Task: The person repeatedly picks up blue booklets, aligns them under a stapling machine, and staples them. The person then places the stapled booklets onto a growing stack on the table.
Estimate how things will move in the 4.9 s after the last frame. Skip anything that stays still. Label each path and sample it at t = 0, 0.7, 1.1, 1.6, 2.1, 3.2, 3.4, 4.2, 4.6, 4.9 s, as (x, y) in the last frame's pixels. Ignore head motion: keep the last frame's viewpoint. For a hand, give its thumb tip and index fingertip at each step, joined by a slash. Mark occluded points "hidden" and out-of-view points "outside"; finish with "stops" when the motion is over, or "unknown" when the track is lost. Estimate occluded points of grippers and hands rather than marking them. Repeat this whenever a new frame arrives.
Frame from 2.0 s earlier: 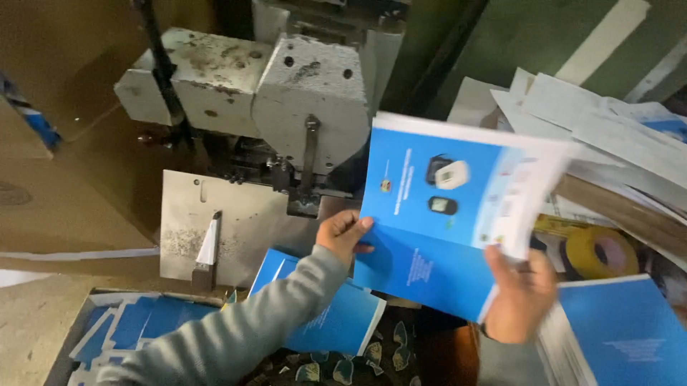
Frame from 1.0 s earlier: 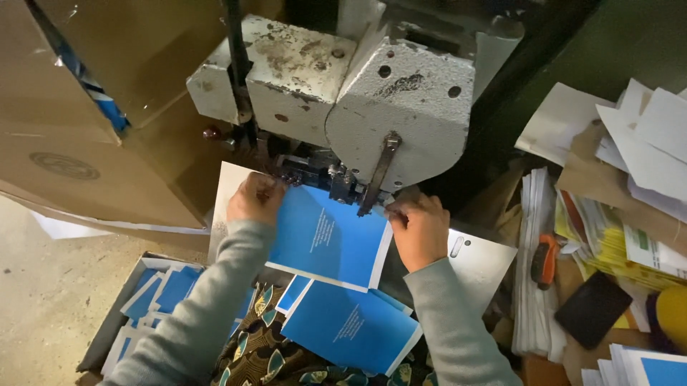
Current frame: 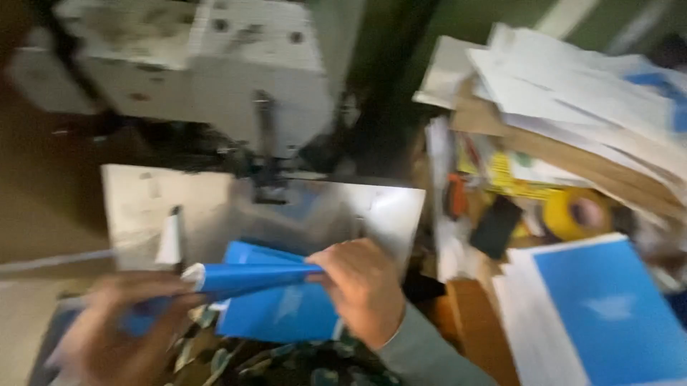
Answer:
blue booklet: (258, 279) (268, 317) stops
blue booklet: (606, 309) (632, 316) (640, 317) (667, 379) (554, 376) (461, 211) (391, 227) (216, 221) (216, 218) (259, 222)
left hand: (198, 295)/(182, 283) (507, 309)/(570, 300) (532, 331)/(565, 302) (591, 317)/(596, 304) (494, 331)/(493, 325) (352, 216)/(344, 231) (338, 212)/(331, 217) (179, 185)/(169, 186) (189, 193)/(172, 189) (248, 204)/(234, 193)
right hand: (307, 273)/(308, 264) outside (655, 358)/(676, 367) outside outside/(522, 374) (549, 259)/(545, 273) (458, 233)/(468, 230) (295, 190)/(303, 189) (297, 192)/(315, 174) (300, 190)/(303, 183)

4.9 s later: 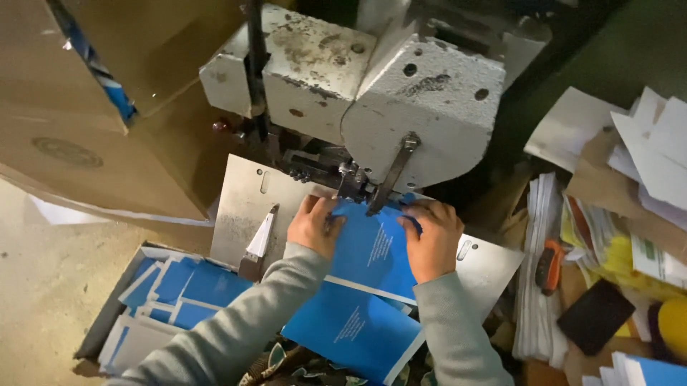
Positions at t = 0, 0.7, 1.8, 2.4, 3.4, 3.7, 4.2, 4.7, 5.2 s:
blue booklet: (370, 247) (363, 275) (424, 339) hidden hidden hidden hidden hidden hidden
stack of blue booklets: (313, 280) (313, 280) (313, 280) (373, 330) (206, 273) (143, 325) (171, 320) hidden hidden
left hand: (345, 219)/(336, 205) (307, 310)/(296, 309) outside (351, 329)/(326, 307) (157, 319)/(135, 285) (123, 352)/(92, 346) (197, 327)/(177, 318) outside outside
right hand: (400, 218)/(405, 212) (434, 267)/(435, 246) (449, 294)/(433, 268) (428, 365)/(432, 346) (420, 335)/(424, 309) (385, 337)/(384, 310) outside/(417, 359) outside outside

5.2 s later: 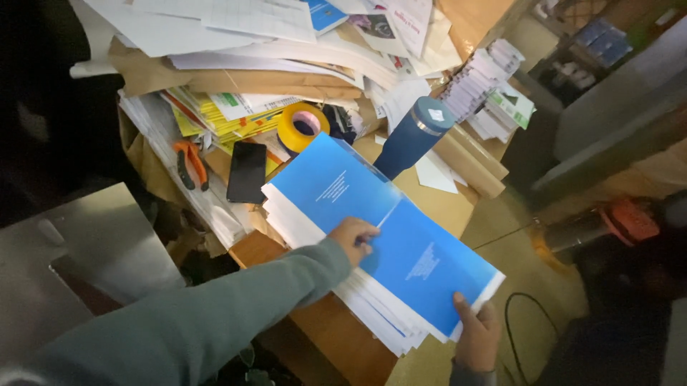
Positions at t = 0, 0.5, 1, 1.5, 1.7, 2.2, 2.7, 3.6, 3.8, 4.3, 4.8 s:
blue booklet: (427, 263) (431, 300) (330, 283) (290, 306) (187, 319) (71, 214) outside outside outside outside outside
left hand: (366, 248)/(378, 232) (379, 271)/(389, 256) (275, 282)/(279, 269) (226, 304)/(225, 301) (113, 329)/(90, 318) outside outside outside outside (94, 320)/(111, 271) (278, 237)/(309, 214)
right hand: (458, 295)/(459, 293) (473, 333)/(491, 321) (311, 313)/(318, 297) (325, 291)/(328, 297) (232, 289)/(224, 292) (142, 183)/(167, 189) outside outside outside (99, 345)/(107, 297) (380, 238)/(369, 229)

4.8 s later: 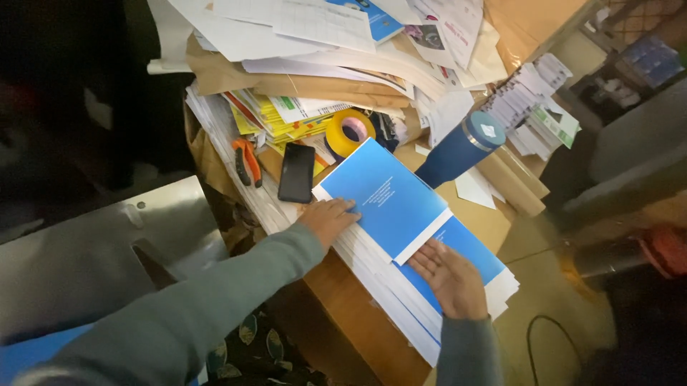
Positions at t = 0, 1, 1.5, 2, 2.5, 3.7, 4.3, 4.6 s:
blue booklet: (383, 196) (368, 272) (358, 290) (255, 273) (162, 238) (5, 298) outside (101, 364)
left hand: (327, 234)/(358, 215) (320, 279)/(324, 257) (289, 293)/(301, 278) (148, 303)/(162, 307) (58, 245)/(66, 256) outside outside (138, 326)/(128, 290)
right hand: (440, 244)/(423, 234) (347, 297)/(388, 264) (404, 302)/(403, 285) (300, 247)/(309, 228) (220, 196)/(239, 179) outside (44, 363)/(14, 355) (177, 346)/(155, 305)

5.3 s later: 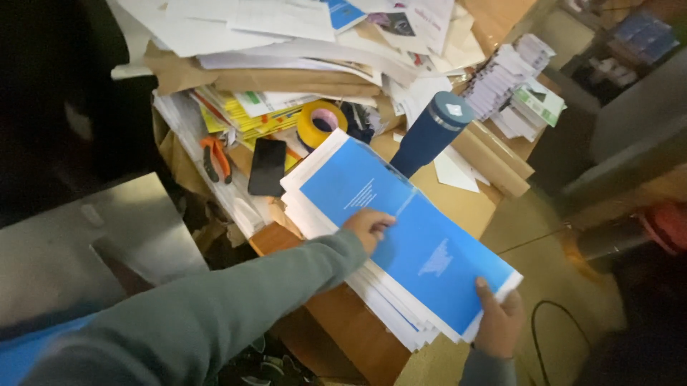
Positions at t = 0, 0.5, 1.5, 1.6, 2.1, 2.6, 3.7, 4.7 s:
blue booklet: (442, 261) (459, 297) (327, 283) (318, 290) (150, 222) (111, 250) outside (33, 381)
left hand: (375, 235)/(392, 220) (395, 252)/(423, 244) (257, 285)/(261, 274) (244, 303)/(249, 288) outside outside outside (73, 326)/(77, 289)
right hand: (483, 284)/(482, 283) (498, 321)/(509, 305) (354, 290)/(359, 273) (331, 285)/(335, 287) (208, 218)/(215, 195) (144, 203)/(164, 180) outside (61, 361)/(37, 327)

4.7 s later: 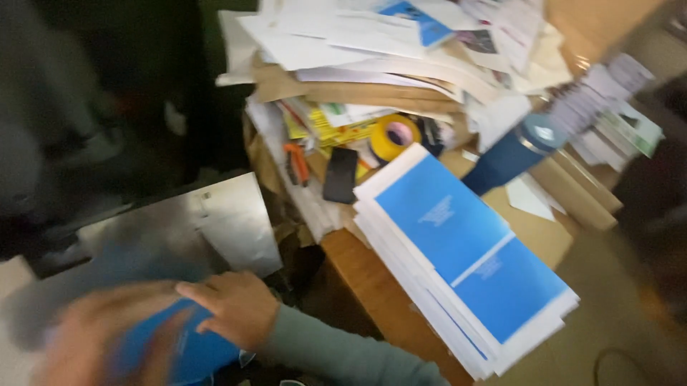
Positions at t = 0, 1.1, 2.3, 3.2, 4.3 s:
blue booklet: (166, 343) hidden (156, 353) stops
blue booklet: (435, 211) (435, 191) (411, 284) (279, 288) (24, 312)
left hand: (218, 304)/(226, 273) (402, 156)/(398, 145) (368, 271)/(369, 252) (221, 290)/(215, 293) outside
right hand: (198, 331)/(183, 298) (473, 226)/(484, 213) (398, 299)/(415, 284) (350, 251)/(353, 236) (121, 229)/(125, 216)

